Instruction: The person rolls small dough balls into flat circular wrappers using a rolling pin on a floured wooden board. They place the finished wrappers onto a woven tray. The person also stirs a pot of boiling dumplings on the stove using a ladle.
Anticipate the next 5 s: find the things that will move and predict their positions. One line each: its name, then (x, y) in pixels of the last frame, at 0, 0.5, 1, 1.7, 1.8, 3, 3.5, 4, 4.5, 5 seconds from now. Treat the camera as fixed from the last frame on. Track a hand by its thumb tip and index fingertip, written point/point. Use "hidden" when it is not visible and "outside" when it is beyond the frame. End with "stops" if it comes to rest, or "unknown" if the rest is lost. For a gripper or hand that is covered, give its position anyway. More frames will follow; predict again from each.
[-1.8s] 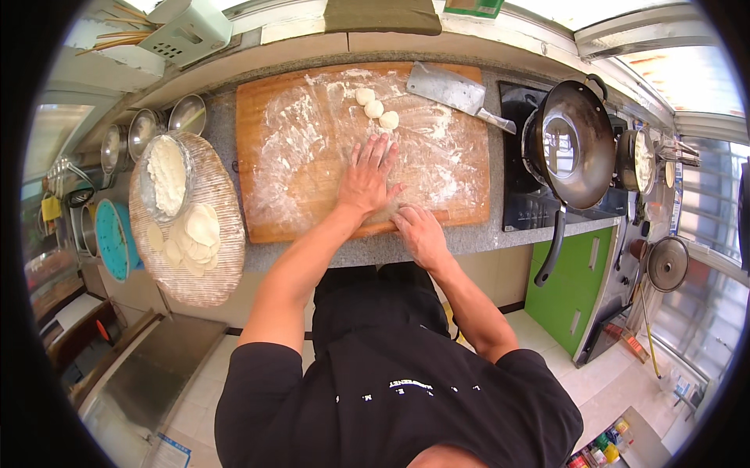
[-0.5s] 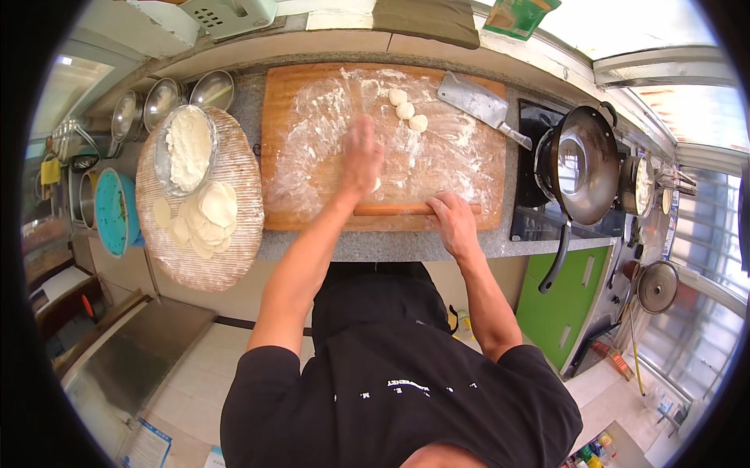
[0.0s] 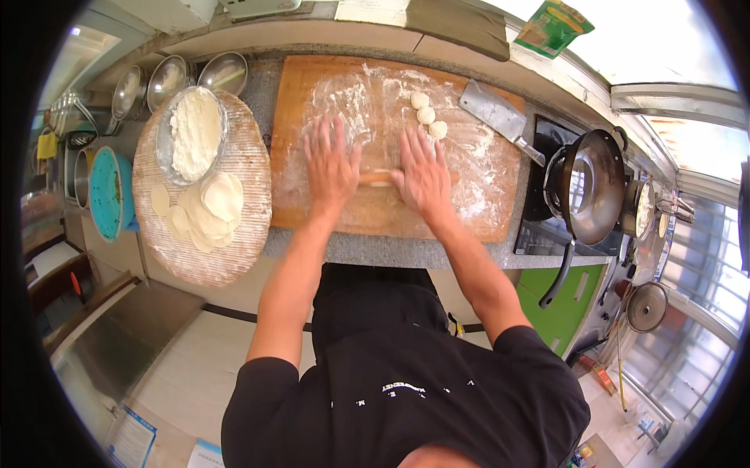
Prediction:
wooden rolling pin: (387, 178) (388, 181) (384, 221) hidden hidden hidden (243, 221) (243, 221) (259, 205) (263, 204)
dough piece: (377, 179) (382, 181) (352, 166) (341, 132) stops
left hand: (356, 145)/(336, 118) (381, 205)/(382, 178) (343, 160)/(346, 157) (333, 147)/(332, 130) (335, 147)/(334, 129) (315, 269)/(295, 233) (239, 314)/(228, 299) (232, 281)/(227, 271) (249, 252)/(244, 246) (249, 252)/(243, 247)
right hand: (391, 170)/(403, 136) (390, 197)/(400, 156) (387, 212)/(388, 187) (424, 218)/(425, 201) (425, 219)/(427, 202) (347, 274)/(346, 263) (257, 298)/(253, 291) (254, 244)/(256, 242) (265, 202)/(266, 200) (269, 200)/(268, 198)

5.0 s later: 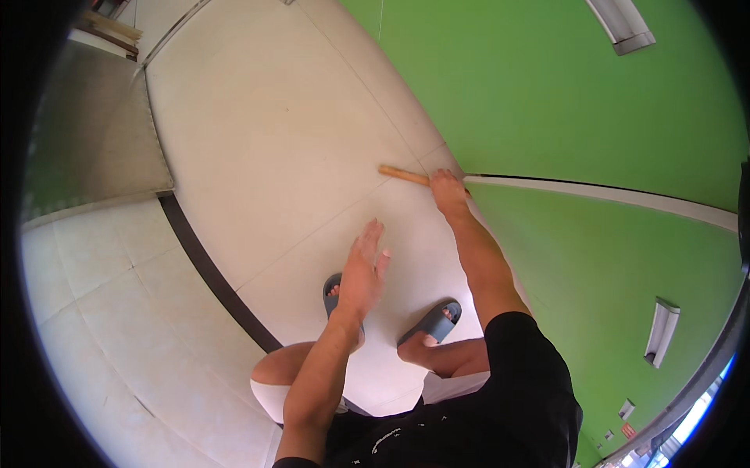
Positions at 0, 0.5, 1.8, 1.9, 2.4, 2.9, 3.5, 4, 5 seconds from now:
wooden rolling pin: (424, 180) (409, 348) hidden hidden hidden (689, 386) (696, 365) stops
left hand: (385, 248)/(374, 223) (432, 299)/(432, 310) unknown
right hand: (435, 185)/(435, 181) (430, 374)/(405, 352) unknown

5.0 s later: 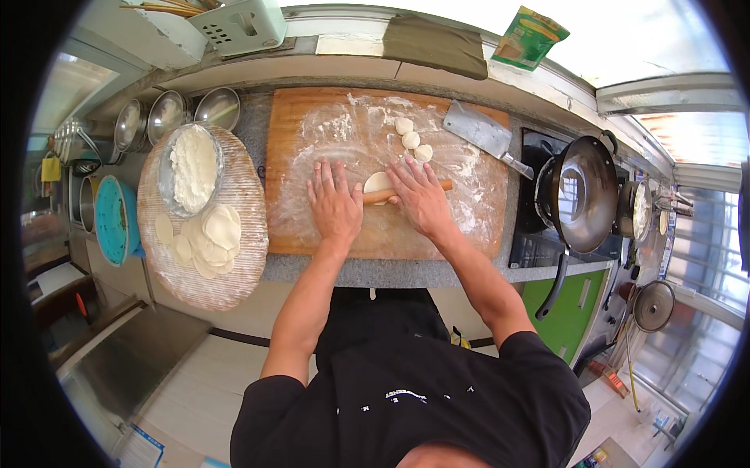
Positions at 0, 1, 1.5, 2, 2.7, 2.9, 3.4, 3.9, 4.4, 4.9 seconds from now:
wooden rolling pin: (387, 194) (392, 221) (394, 225) (394, 226) (423, 223) (431, 229) (421, 230) (428, 222) (397, 171) (399, 200)
dough piece: (377, 186) (377, 190) (381, 195) (286, 213) (227, 227) stops
dough piece: (404, 125) (404, 125) (404, 125) (404, 125) (405, 125) (401, 134) (392, 158) (383, 182) (383, 182) (387, 196)
left hand: (355, 183)/(335, 159) (374, 181)/(372, 170) (373, 185)/(371, 178) (276, 205)/(274, 196) (386, 138)/(398, 119) (393, 140)/(402, 123) (410, 164)/(394, 133) (373, 143)/(359, 123) (378, 135)/(359, 103) (386, 210)/(394, 185)
right hand: (393, 195)/(391, 168) (410, 225)/(401, 212) (411, 228)/(405, 218) (410, 228)/(403, 219) (437, 230)/(436, 220) (443, 236)/(441, 226) (443, 240)/(442, 227) (440, 233)/(441, 218) (394, 159)/(419, 124) (403, 203)/(406, 179)

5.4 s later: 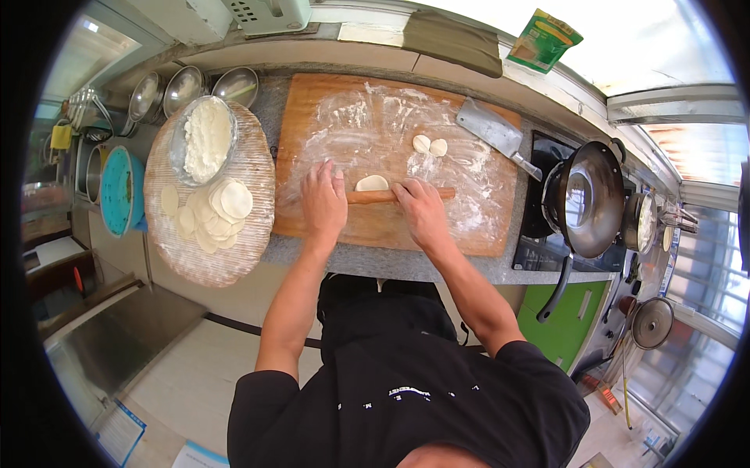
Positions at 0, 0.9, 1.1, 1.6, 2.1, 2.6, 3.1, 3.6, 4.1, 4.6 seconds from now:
wooden rolling pin: (389, 195) (385, 190) (382, 190) (387, 207) (375, 175) (385, 210) (383, 212) (415, 221) (422, 230) (423, 209)
dough piece: (373, 185) (370, 188) (373, 183) (366, 184) (366, 184) (373, 185) (234, 199) stops
dough piece: (422, 144) (422, 144) (422, 144) (422, 144) (422, 144) (422, 144) (422, 144) (421, 143) (409, 165) (397, 186)
left hand: (342, 177)/(329, 164) (369, 205)/(367, 178) (363, 187)/(362, 179) (345, 158)/(342, 150) (354, 159)/(344, 137) (371, 179)/(366, 172) (229, 196)/(207, 193) (414, 144)/(418, 127) (428, 169)/(415, 140) (380, 156)/(366, 133)
right hand: (402, 203)/(396, 185) (373, 209)/(384, 153) (374, 209)/(383, 155) (399, 212)/(393, 197) (368, 174)/(377, 135) (399, 215)/(393, 200) (399, 216)/(394, 204) (424, 228)/(423, 215) (431, 237)/(430, 224) (430, 219)/(431, 205)

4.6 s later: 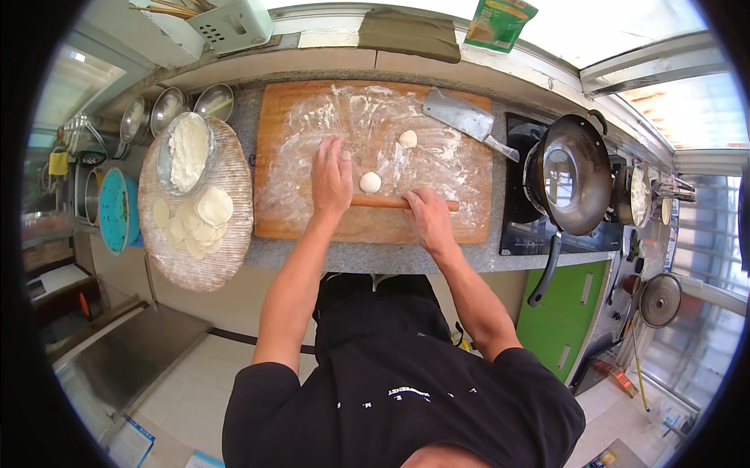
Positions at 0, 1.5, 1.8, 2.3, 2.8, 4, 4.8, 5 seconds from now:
wooden rolling pin: (398, 202) (384, 211) (372, 200) (366, 191) (365, 195) (377, 216) (403, 227) (404, 225)
dough piece: (370, 183) (359, 189) (351, 190) (351, 190) (354, 182) (213, 207) stops
left hand: (349, 155)/(336, 135) (353, 189)/(347, 189) (330, 186)/(314, 172) (339, 187)/(318, 160) (347, 184)/(345, 178) (324, 162)/(320, 152) (414, 167)/(402, 136) (420, 171)/(407, 137)
right hand: (407, 212)/(406, 198) (398, 216)/(392, 202) (385, 205)/(378, 189) (356, 200)/(369, 156) (353, 209)/(369, 160) (392, 220)/(387, 208) (410, 230)/(406, 219) (411, 230)/(408, 218)

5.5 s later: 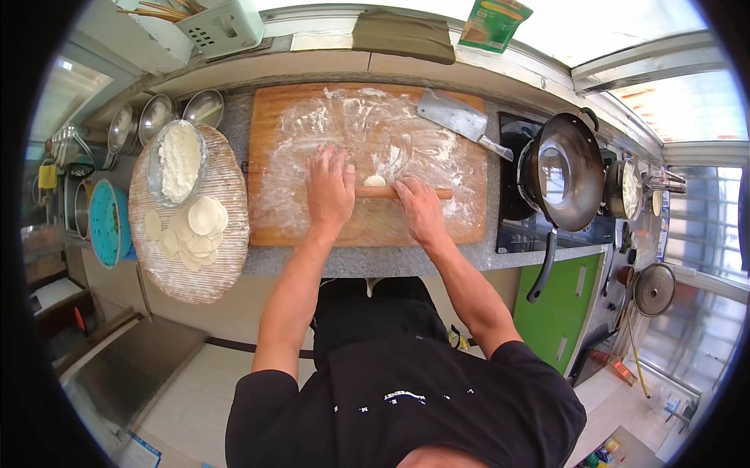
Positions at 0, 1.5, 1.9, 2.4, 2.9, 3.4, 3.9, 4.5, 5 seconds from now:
wooden rolling pin: (390, 192) (414, 206) (407, 166) (406, 182) (405, 213) (398, 179) (398, 178) (397, 203) (417, 169)
dough piece: (375, 183) (375, 183) (375, 183) (403, 181) (387, 171) (385, 173) (383, 174) (380, 170) (331, 178)
left hand: (351, 168)/(340, 147) (369, 174)/(362, 165) (379, 134)/(361, 111) (397, 197)/(399, 178) (372, 166)/(373, 165) (361, 156)/(347, 135) (376, 183)/(371, 157) (377, 160)/(376, 156) (323, 168)/(326, 166)
right hand: (395, 200)/(394, 182) (423, 215)/(423, 200) (401, 156)/(415, 125) (397, 185)/(415, 151) (411, 221)/(413, 206) (400, 180)/(406, 156) (386, 189)/(406, 144) (406, 211)/(403, 192) (426, 179)/(425, 166)

